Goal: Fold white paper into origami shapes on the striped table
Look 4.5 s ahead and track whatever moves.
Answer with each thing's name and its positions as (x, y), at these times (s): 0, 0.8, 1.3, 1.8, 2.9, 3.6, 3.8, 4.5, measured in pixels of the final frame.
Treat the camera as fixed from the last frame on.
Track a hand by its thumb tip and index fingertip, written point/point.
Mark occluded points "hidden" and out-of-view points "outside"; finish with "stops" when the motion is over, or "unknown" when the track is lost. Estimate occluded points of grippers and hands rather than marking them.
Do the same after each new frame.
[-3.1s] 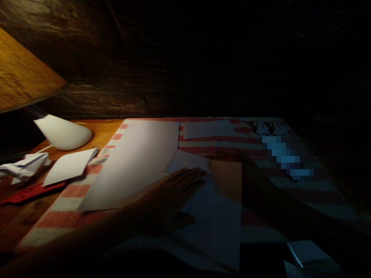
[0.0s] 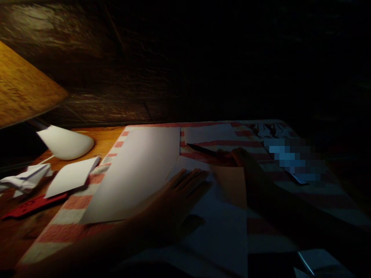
red-handled knife: (216, 154) (287, 109) (281, 128) (246, 118) (229, 136) (232, 135) stops
white paper sheet: (206, 218) (202, 214) (202, 214) (202, 214) (202, 214) (201, 180) (204, 165) (238, 144)
white paper strip: (216, 175) (220, 106) (224, 131) (218, 130) stops
left hand: (197, 219)/(214, 186) (201, 120)/(207, 114) (213, 142)/(215, 137) (206, 140)/(208, 126) (189, 162)/(190, 158) (178, 138)/(173, 140) (175, 136)/(171, 134) unknown
right hand: (228, 168)/(225, 159) (280, 121)/(277, 124) (269, 125)/(265, 126) (243, 120)/(239, 117) (228, 133)/(229, 127) (220, 149)/(221, 142) (227, 140)/(233, 144) (245, 152)/(230, 138)

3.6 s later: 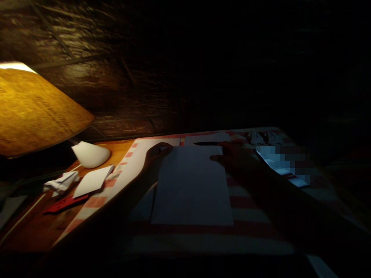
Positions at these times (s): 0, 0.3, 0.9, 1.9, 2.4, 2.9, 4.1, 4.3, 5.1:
white paper sheet: (192, 184) (195, 171) (210, 152) (208, 182) (212, 182) (211, 196) (209, 171) (207, 167) (205, 152)
right hand: (211, 157)/(213, 150) (217, 148)/(224, 152) (212, 158)/(204, 148) (220, 152)/(220, 150) (221, 153)/(221, 154) (224, 162)/(220, 161) (230, 155)/(232, 157) (233, 159)/(234, 161) (229, 155)/(231, 144)

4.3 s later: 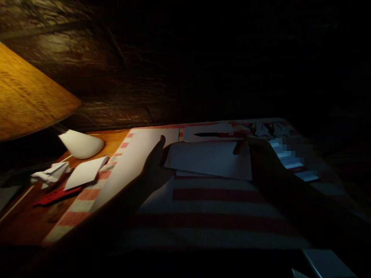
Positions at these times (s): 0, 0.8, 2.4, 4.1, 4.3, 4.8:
white paper sheet: (209, 160) (208, 144) (203, 140) (207, 139) stops
left hand: (174, 140)/(183, 143) (187, 151)/(184, 147) (177, 146)/(174, 154) (181, 149)/(179, 151) (182, 151)/(180, 154) (181, 149)/(177, 152)
right hand: (237, 151)/(238, 154) (233, 147)/(235, 135) (228, 154)/(227, 144) (234, 148)/(240, 150) (236, 148)/(243, 150) (235, 151)/(247, 152)

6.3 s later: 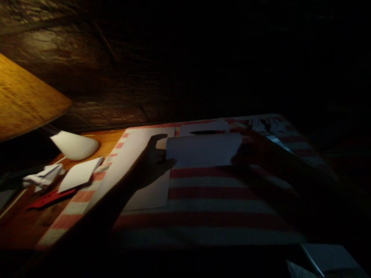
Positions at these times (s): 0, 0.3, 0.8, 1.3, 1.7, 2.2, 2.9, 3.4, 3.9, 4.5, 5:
white paper sheet: (203, 151) (211, 166) (222, 176) (216, 173) (216, 175) stops
left hand: (176, 160)/(168, 138) (201, 180)/(207, 148) (216, 185)/(225, 163) (205, 176)/(214, 156) (201, 179)/(212, 162) (199, 179)/(210, 165) (198, 182)/(210, 168) (199, 182)/(209, 169) (198, 182)/(210, 168) (199, 183)/(210, 164) (199, 183)/(210, 165)
right hand: (233, 161)/(233, 134) (236, 174)/(234, 151) (242, 168)/(238, 152) (237, 180)/(220, 154) (235, 180)/(219, 161) (236, 184)/(220, 160) stops

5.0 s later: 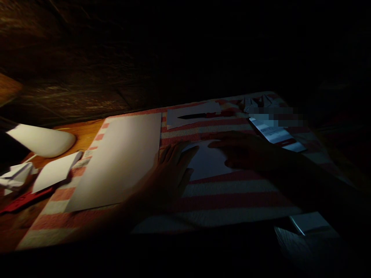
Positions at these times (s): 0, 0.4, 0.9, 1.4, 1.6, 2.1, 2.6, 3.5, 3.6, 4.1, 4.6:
left hand: (189, 170)/(200, 150) (189, 170)/(200, 150) (188, 170)/(201, 151) (188, 170)/(201, 151) (189, 170)/(201, 150) (190, 171)/(200, 150) (194, 173)/(200, 151) (199, 181)/(201, 151) stops
right hand: (227, 167)/(210, 146) (227, 166)/(209, 147) (227, 166)/(208, 148) (226, 164)/(210, 148) (225, 164)/(209, 148) (227, 166)/(210, 147) (217, 171)/(205, 140) (218, 174)/(204, 153) (218, 173)/(203, 153) (214, 179)/(199, 156) (211, 192)/(198, 154)

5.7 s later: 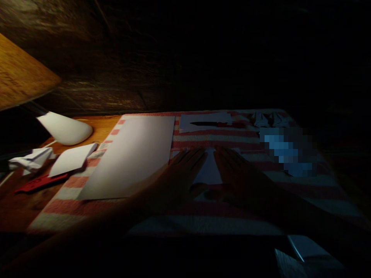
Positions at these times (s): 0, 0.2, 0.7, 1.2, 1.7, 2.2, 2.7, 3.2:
white paper sheet: (209, 166) (211, 166) (214, 167) (210, 166) (210, 166) (201, 168) (203, 169) (209, 166)
left hand: (205, 186)/(209, 157) (204, 186)/(208, 157) (215, 194)/(215, 158) (209, 193)/(204, 158) (208, 193)/(203, 157) (209, 194)/(203, 156) (208, 192)/(206, 155) (210, 195)/(206, 158)
right hand: (213, 199)/(216, 157) (216, 197)/(220, 157) (216, 197)/(219, 157) (216, 194)/(219, 157) (217, 194)/(218, 157) (203, 202)/(206, 153) (201, 207)/(200, 158) (220, 191)/(219, 152)

